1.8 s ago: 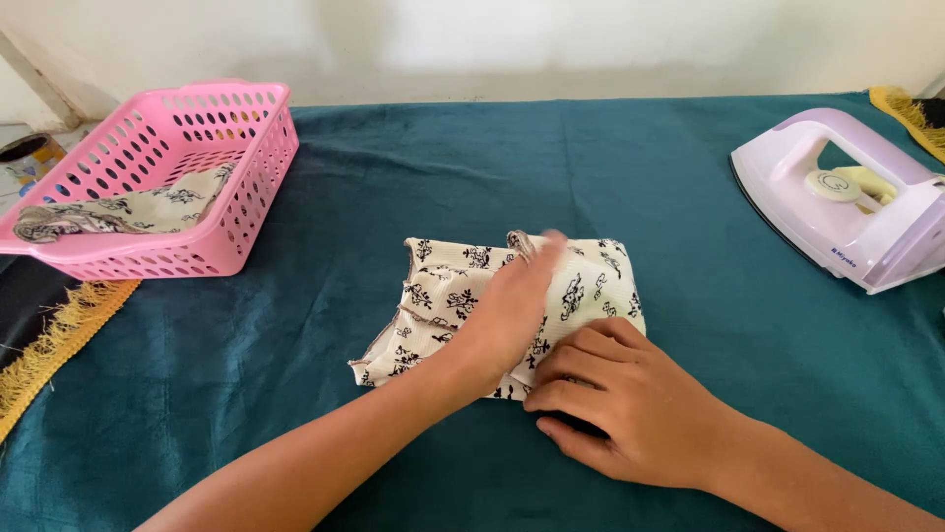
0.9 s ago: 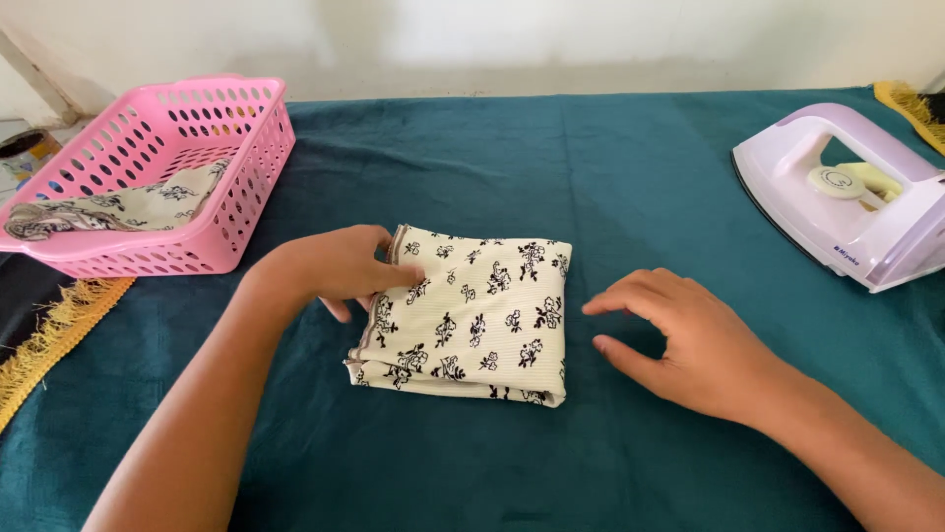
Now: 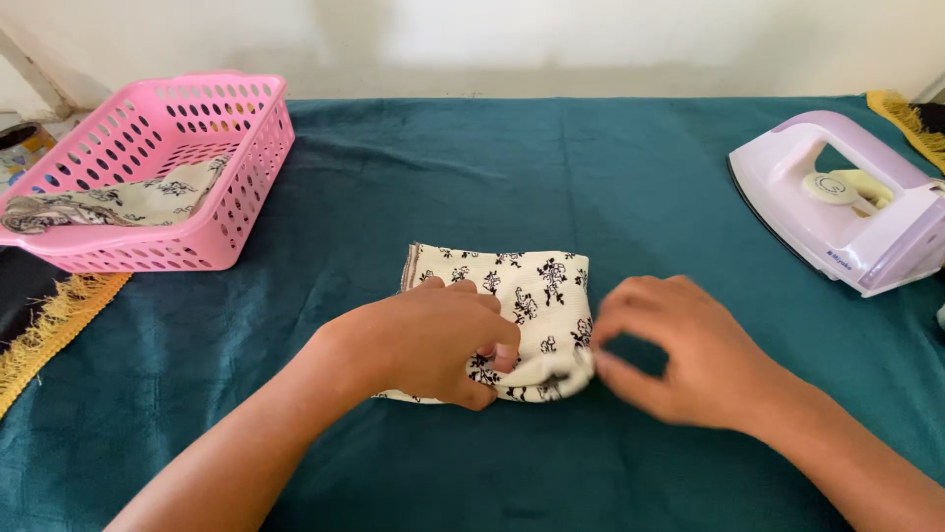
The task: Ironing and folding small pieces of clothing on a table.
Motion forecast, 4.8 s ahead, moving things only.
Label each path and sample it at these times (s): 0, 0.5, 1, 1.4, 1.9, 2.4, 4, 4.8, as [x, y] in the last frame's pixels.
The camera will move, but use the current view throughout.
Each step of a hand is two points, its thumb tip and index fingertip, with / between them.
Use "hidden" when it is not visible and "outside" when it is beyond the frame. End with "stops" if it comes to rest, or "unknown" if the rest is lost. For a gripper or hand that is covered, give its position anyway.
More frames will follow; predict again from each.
cream garment with black floral print: [502, 313] [516, 323] [565, 349] [568, 334] [590, 326] [577, 285] [140, 103] [89, 191]
left hand: [484, 406]/[502, 374] [532, 429]/[537, 375] [535, 355]/[522, 274] [541, 310]/[513, 219] [569, 314]/[571, 298] [516, 225]/[522, 264] [128, 92]/[58, 78] [129, 117]/[9, 118]
right hand: [601, 367]/[603, 349] [584, 336]/[586, 287] [626, 307]/[669, 319] [632, 308]/[646, 312] [660, 265]/[655, 273] [689, 252]/[660, 237] [624, 299]/[604, 293] unknown

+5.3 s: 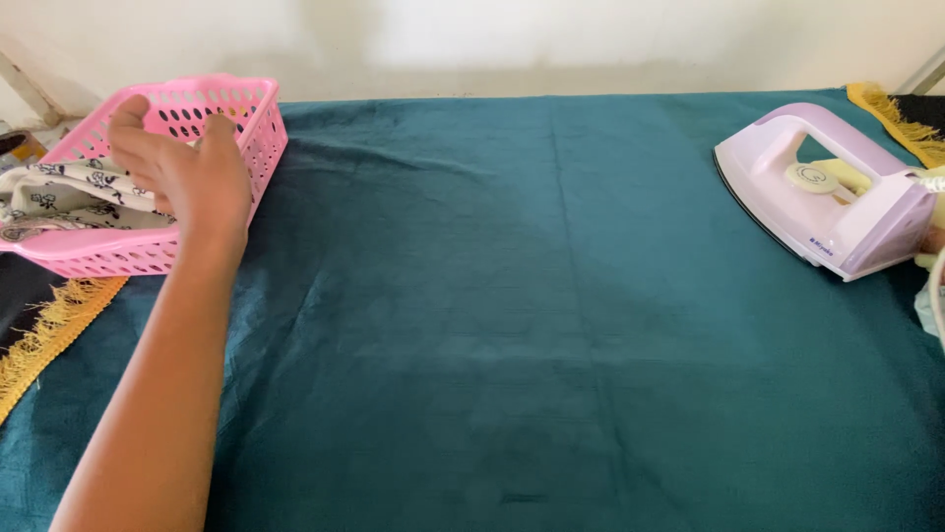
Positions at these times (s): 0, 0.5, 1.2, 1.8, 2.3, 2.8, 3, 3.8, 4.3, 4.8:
yellow bunny-print T-shirt: hidden hidden [539, 253] [564, 265] [570, 257] [597, 212] [610, 200] [610, 362] [601, 319] [582, 311]
left hand: [218, 122]/[138, 103] [257, 133]/[196, 103] [436, 225]/[428, 192] [457, 269]/[454, 260] [442, 183]/[427, 183] [417, 161]/[401, 157] [425, 171]/[407, 161] [488, 297]/[490, 270] [468, 210]/[456, 201] [438, 266]/[397, 237]

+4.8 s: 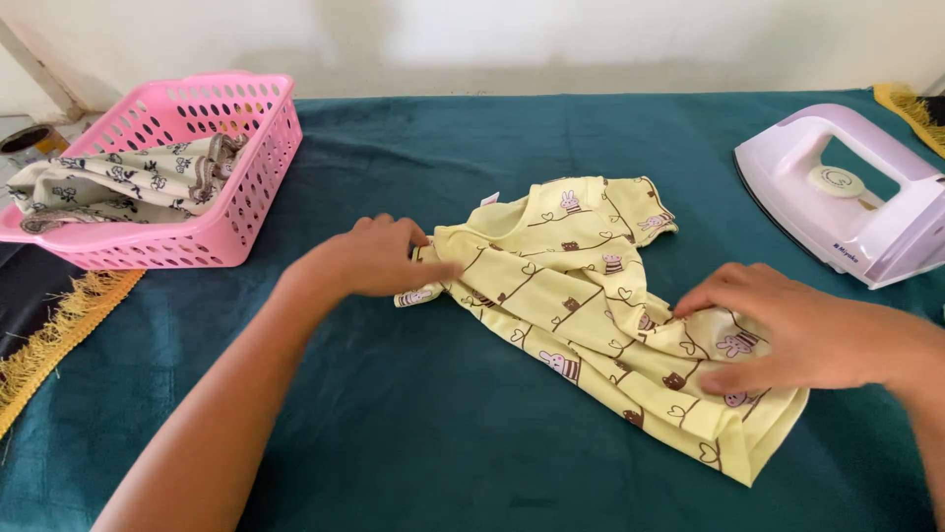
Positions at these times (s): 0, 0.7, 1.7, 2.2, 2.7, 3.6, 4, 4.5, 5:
yellow bunny-print T-shirt: [598, 310] [607, 309] [588, 327] [592, 327] [601, 318] [587, 306] [586, 302] [575, 260] [567, 261]
left hand: [454, 262]/[412, 232] [403, 327]/[413, 312] [480, 312]/[459, 318] [495, 269]/[531, 258] [478, 251]/[483, 224] [473, 202]/[467, 208] [504, 211]/[488, 197] [448, 130]/[437, 135] [455, 178]/[434, 143]
right hand: [694, 362]/[692, 318] [769, 265]/[794, 228] [616, 349]/[620, 335] [632, 309]/[638, 261] [694, 277]/[713, 266] [672, 248]/[678, 240] [682, 239]/[675, 234] [712, 200]/[708, 215] [692, 220]/[710, 209]

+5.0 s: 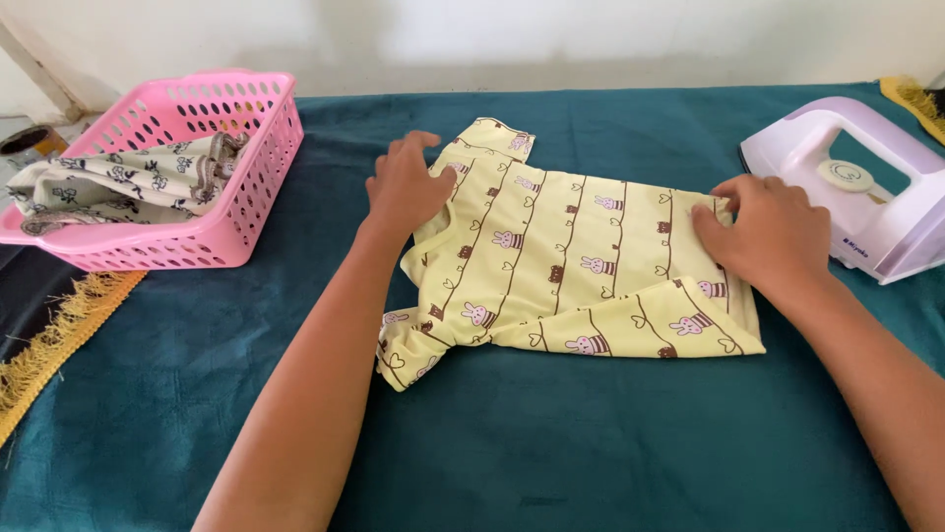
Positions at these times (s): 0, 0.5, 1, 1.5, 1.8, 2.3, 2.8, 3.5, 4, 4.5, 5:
yellow bunny-print T-shirt: [569, 259] [565, 263] [564, 262] [569, 279] stops
left hand: [455, 175]/[433, 140] [457, 197]/[449, 173] [455, 198]/[446, 173] [462, 200]/[429, 148] [465, 316]/[388, 251] [392, 351]/[385, 345] [396, 403]/[417, 344] [372, 351]/[335, 371] [364, 379]/[345, 346] [470, 337]/[461, 282] [505, 281]/[477, 263]
right hand: [695, 216]/[713, 204] [716, 205]/[702, 204] [667, 263]/[663, 232] [723, 361]/[665, 315] [690, 309]/[679, 266] [664, 325]/[652, 282] [639, 344]/[633, 296] [634, 348]/[629, 300] [630, 347]/[622, 300] [624, 344]/[625, 305] [621, 336]/[625, 301]

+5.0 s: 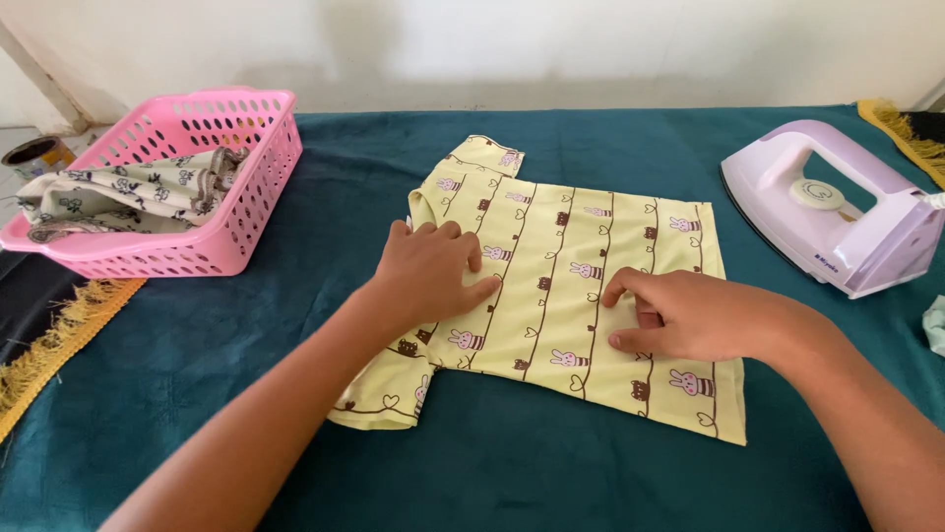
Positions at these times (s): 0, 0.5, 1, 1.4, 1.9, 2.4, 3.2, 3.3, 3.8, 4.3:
lilac and white clothes iron: [828, 211] [828, 211] [816, 208] [829, 221] [781, 244] stops
left hand: [493, 290]/[468, 273] [478, 281]/[467, 268] [441, 272]/[456, 255] [455, 268]/[452, 234] [449, 375]/[454, 306] [402, 405]/[417, 365] [431, 402]/[422, 388] [434, 393]/[431, 372] [442, 410]/[469, 358] [515, 375]/[499, 367]
right hand: [604, 344]/[609, 311] [642, 276]/[657, 250] [853, 211]/[893, 165] [895, 198]/[908, 186] [854, 220]/[846, 203] [852, 223]/[845, 201] [840, 210]/[845, 200] stops

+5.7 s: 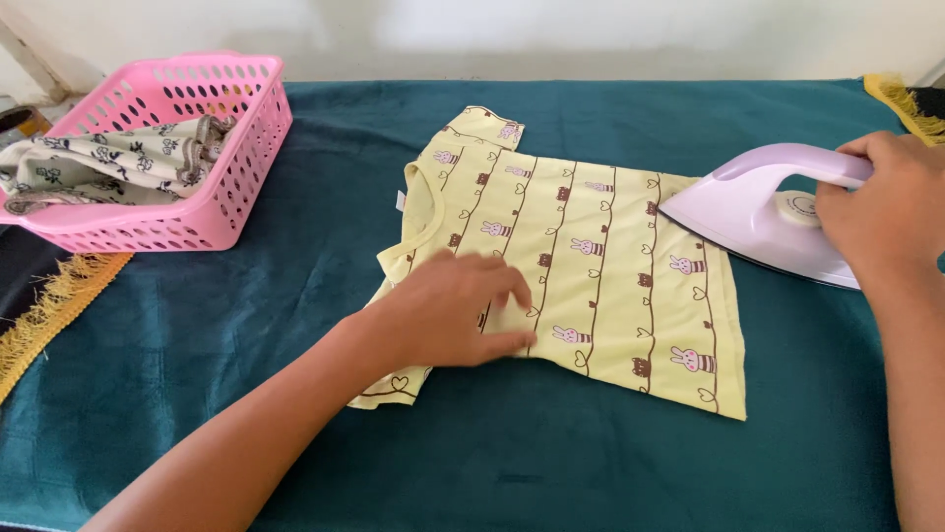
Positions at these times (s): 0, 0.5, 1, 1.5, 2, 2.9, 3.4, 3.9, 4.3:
lilac and white clothes iron: [784, 219] [787, 220] [786, 218] [783, 212] [723, 199] [614, 278] [687, 237] [635, 260] [676, 237]
left hand: [530, 345]/[521, 309] [536, 335]/[526, 334] [536, 322]/[534, 319] [434, 248]/[424, 210] [419, 251]/[420, 212] stops
right hand: [852, 186]/[850, 178] [849, 189]/[854, 178] [849, 187]/[850, 176] [824, 177]/[855, 159] [782, 168]/[797, 148] [612, 249]/[614, 205] [690, 195]/[712, 161] [639, 226]/[653, 185] [673, 208]/[695, 171]

